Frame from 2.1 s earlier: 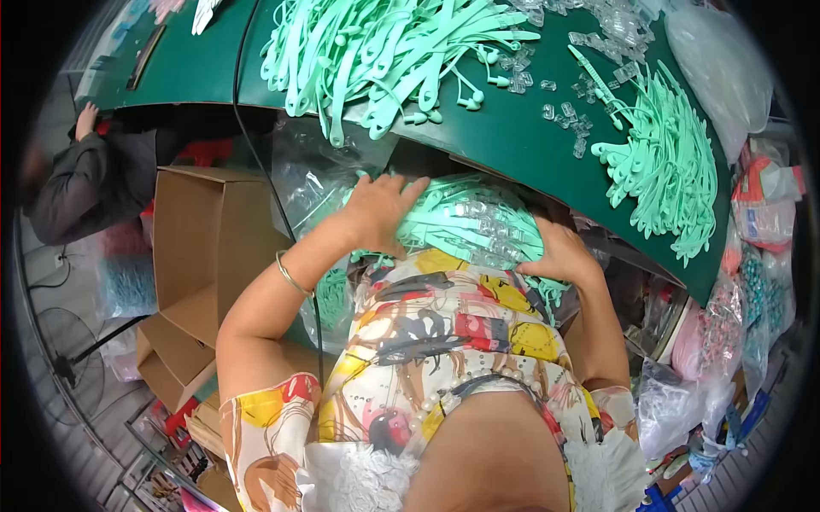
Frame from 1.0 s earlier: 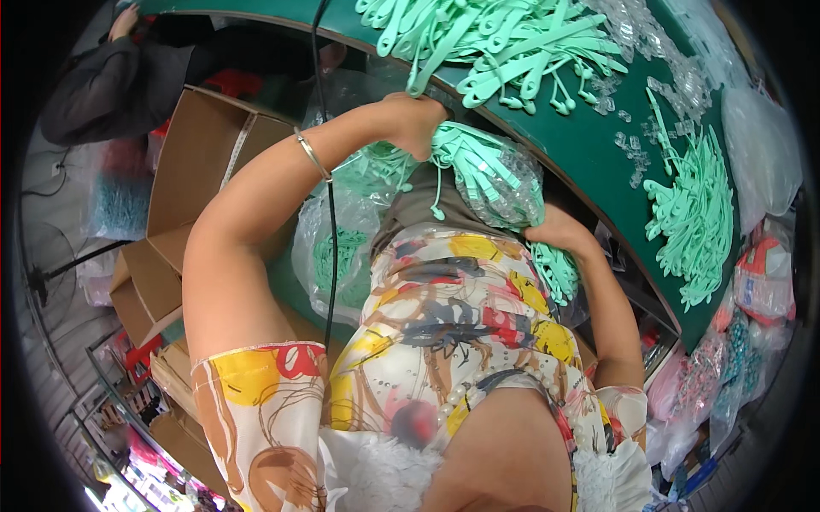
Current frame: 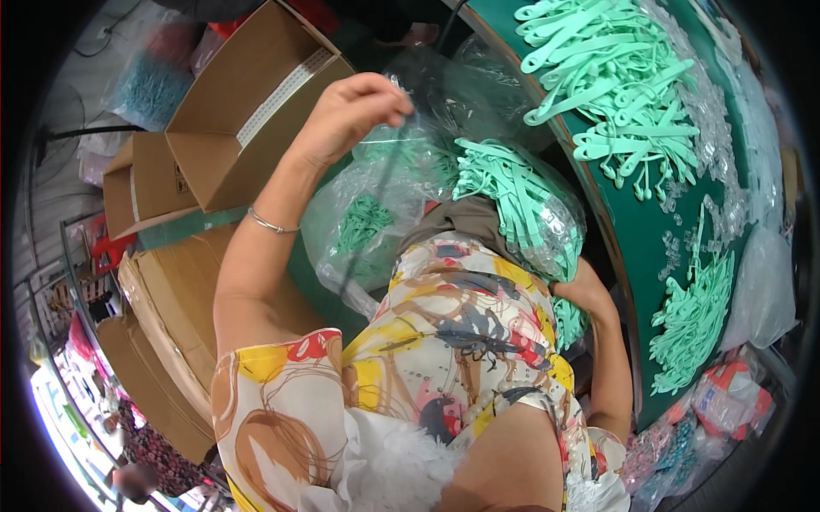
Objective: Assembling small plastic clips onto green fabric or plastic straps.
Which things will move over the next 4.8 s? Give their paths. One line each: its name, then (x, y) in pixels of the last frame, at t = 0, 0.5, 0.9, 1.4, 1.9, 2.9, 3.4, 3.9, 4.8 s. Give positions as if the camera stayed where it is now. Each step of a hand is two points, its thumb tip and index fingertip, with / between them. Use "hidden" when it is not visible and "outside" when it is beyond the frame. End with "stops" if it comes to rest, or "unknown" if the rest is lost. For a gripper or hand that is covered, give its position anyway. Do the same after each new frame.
bundle of green straps with clear buckles: (536, 220) (542, 221) (539, 227) (546, 228) (550, 225) (502, 159) (459, 110) (435, 176) (412, 170)
black cable: (400, 134) (459, 97) stops
clear plastic bag of green straps: (416, 138) (396, 124) (401, 125) (404, 129) (401, 132) (400, 141) (396, 140) (396, 135) (391, 152)
left hand: (399, 112)/(406, 106) (443, 176)/(437, 158) (446, 179)/(438, 157) (419, 179)/(420, 172) (400, 164)/(401, 146) (399, 179)/(392, 146) (397, 179)/(388, 145) (377, 175)/(367, 140) (345, 159)/(357, 156)
right hand: (554, 287)/(549, 257) (559, 290)/(562, 257) (561, 299)/(561, 256) (559, 306)/(553, 273) (562, 306)/(559, 276) (524, 213)/(512, 172) (475, 130)/(463, 112) (424, 188)/(409, 173) (422, 186)/(425, 164)

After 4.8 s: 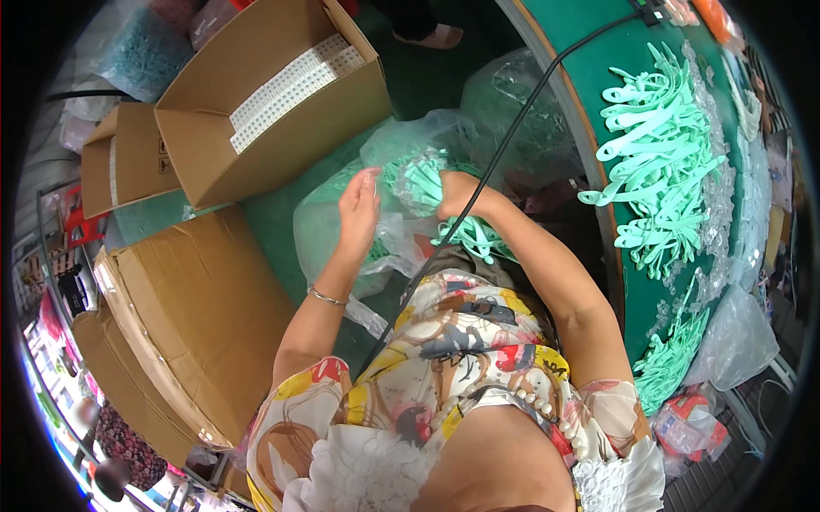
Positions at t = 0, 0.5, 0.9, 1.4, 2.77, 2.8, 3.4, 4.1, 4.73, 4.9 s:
bundle of green straps with clear buckles: (429, 189) (410, 180) (429, 180) stops
clear plastic bag of green straps: (416, 173) (408, 181) (414, 181) (421, 174) (459, 195) (459, 195) (459, 195) (438, 183) (484, 182) (544, 217)
left hand: (371, 177)/(383, 173) (343, 199)/(354, 193) (335, 197)/(347, 194) (433, 224)/(440, 193) (467, 250)/(472, 239) (465, 251)/(469, 240) (441, 254)/(443, 242) (397, 267)/(401, 246) (434, 170)/(436, 161) (511, 123)/(522, 110)
right hand: (445, 214)/(448, 188) (439, 212)/(437, 174) (480, 179)/(480, 157) (495, 159)/(504, 163) (566, 292)/(568, 288) (569, 294)/(570, 290) (532, 254)/(529, 250) (521, 175)/(532, 155) (514, 232)/(514, 213) (532, 276)/(534, 257)

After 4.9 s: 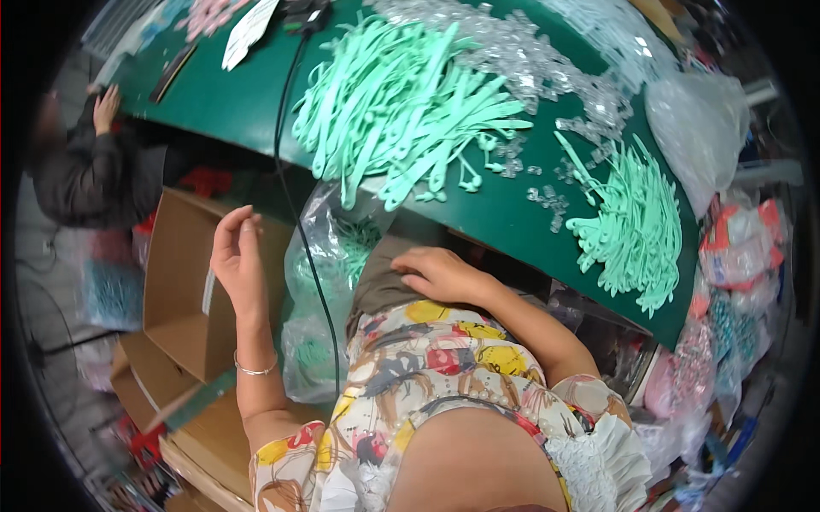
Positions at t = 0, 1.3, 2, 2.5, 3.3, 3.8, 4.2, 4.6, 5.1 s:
wide green strap: hidden (506, 45) (643, 163) (688, 222) (740, 293) (630, 285) (583, 268) (563, 264) (557, 269)
green strap with small clip: (573, 156) (573, 156) (683, 210) (704, 220) (753, 302) (642, 291) (599, 286) (589, 279) (584, 274)
clear plastic buckle: hidden hidden hidden (591, 156) (591, 156) (604, 155) (587, 246) (559, 245) (560, 252)
left hand: (251, 221)/(251, 208) (499, 41)/(507, 30) (639, 170)/(641, 158) (647, 243)/(657, 199) (629, 222)/(644, 202) (593, 155)/(587, 150) (573, 229)/(569, 241) (539, 225)/(552, 240) (539, 227)/(552, 248)
right hand: (407, 281)/(399, 267) (586, 172)/(589, 162) (680, 191)/(675, 183) (720, 202)/(703, 206) (791, 307)/(777, 300) (638, 269)/(624, 257) (591, 268)/(570, 263) (578, 270)/(550, 275) (566, 268)/(546, 275)

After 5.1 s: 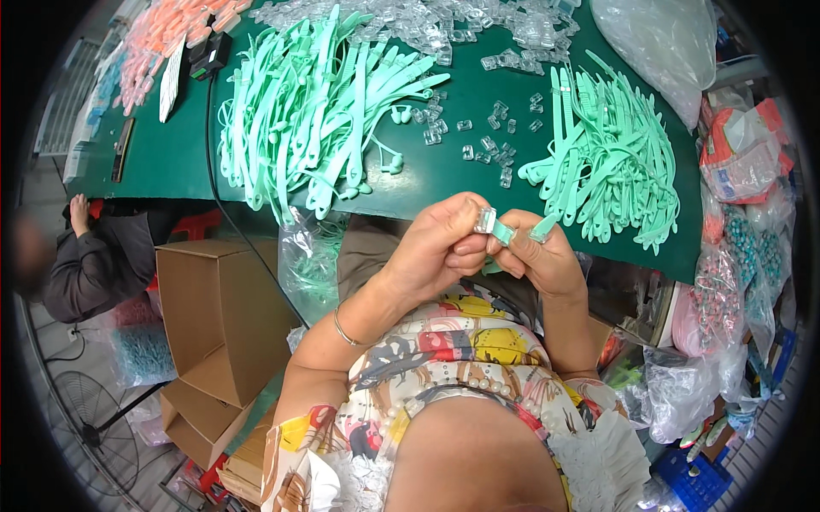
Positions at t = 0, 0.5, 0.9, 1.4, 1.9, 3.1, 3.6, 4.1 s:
wide green strap: (504, 234) (501, 225) (489, 232) (491, 242) (468, 242) (481, 246) (454, 240) (441, 246)
green strap with small clip: (538, 233) (525, 244) (524, 235) (523, 244) (529, 244) (500, 261) (501, 253) (481, 231)
clear plastic buckle: (486, 220) (482, 218) (469, 229) (471, 239) (438, 242) (456, 247) (423, 207) (442, 203)
left hand: (461, 194)/(487, 213) (483, 222)/(479, 222) (470, 221)/(480, 219) (471, 231)/(461, 235) (472, 250)/(467, 227) (459, 242)/(457, 255) (425, 203)/(439, 196) (439, 217)/(446, 238)
right hand: (514, 230)/(493, 243) (506, 218)/(509, 216) (494, 235)/(492, 222) (477, 249)/(480, 223) (485, 242)/(485, 252) (466, 260)/(473, 233) (465, 243)/(471, 222) (485, 244)/(485, 237)

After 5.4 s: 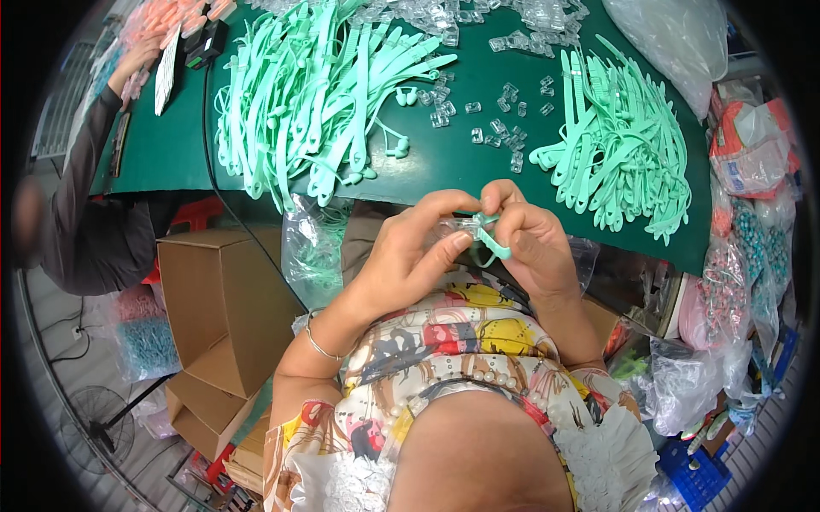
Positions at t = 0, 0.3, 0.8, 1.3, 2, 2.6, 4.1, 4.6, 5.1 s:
green strap with small clip: (492, 243) (481, 230) (479, 239) (479, 241) (491, 265) (497, 247) (490, 243) (499, 240) (499, 240)
clear plastic buckle: (461, 227) (455, 230) (456, 242) (454, 244) hidden hidden (444, 236) stops
green strap with small clip: hidden hidden hidden hidden hidden (571, 95) (571, 95) (572, 81) (655, 91)
left hand: (465, 232)/(467, 214) (459, 227)/(474, 218) (460, 237)/(456, 246) (457, 240)/(451, 241) (477, 263)/(474, 275) (480, 245)/(481, 255) (367, 266)/(375, 238) (396, 123)/(395, 106) (365, 73)/(356, 56)
right hand: (526, 239)/(509, 251) (468, 247)/(473, 218) (468, 249)/(471, 227) (468, 251)/(472, 228) (495, 259)/(500, 279) (479, 264)/(484, 234) (536, 272)/(536, 259) (579, 92)/(582, 89) (650, 85)/(646, 70)

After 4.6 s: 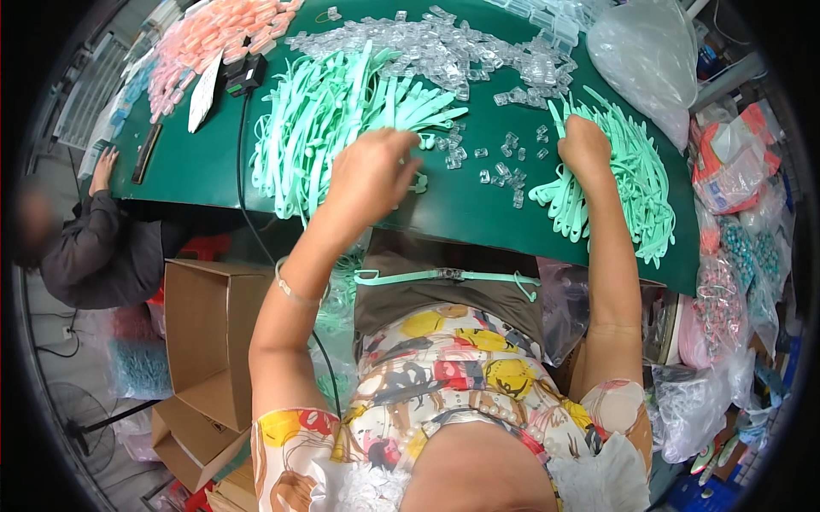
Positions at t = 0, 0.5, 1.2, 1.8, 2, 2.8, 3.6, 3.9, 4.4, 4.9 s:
green strap with small clip: (561, 128) (627, 122) (664, 152) (679, 200) (677, 197) (678, 188) (695, 242) (653, 227) (642, 214) (640, 212)
wide green strap: hidden (371, 106) (617, 169) (664, 223) (664, 206) (650, 195) (705, 267) (648, 242) (625, 250) (622, 252)
group of small clear clips: (507, 169) (507, 169) (507, 169) (508, 161) (493, 147) (451, 144) stops
pile of clear plastic buckles: (436, 51) (436, 51) (436, 51) (436, 51) (436, 51) (436, 51) (436, 51) (436, 51) (450, 55) (489, 74)
left hand: (415, 162)/(415, 148) (387, 120)/(380, 106) (590, 192)/(599, 163) (536, 199)/(555, 170) (527, 172)/(540, 145) (499, 141)/(500, 118) (575, 190)/(591, 164) (378, 11)/outside (382, 27)/(373, 20) (462, 76)/(476, 56)
right hand: (567, 138)/(570, 135) (623, 118)/(619, 106) (659, 124)/(624, 106) (724, 185)/(705, 158) (706, 175)/(687, 153) (691, 165)/(666, 146) (777, 277)/(775, 267) (674, 201)/(660, 199) (652, 203)/(638, 200) (649, 203)/(635, 200)

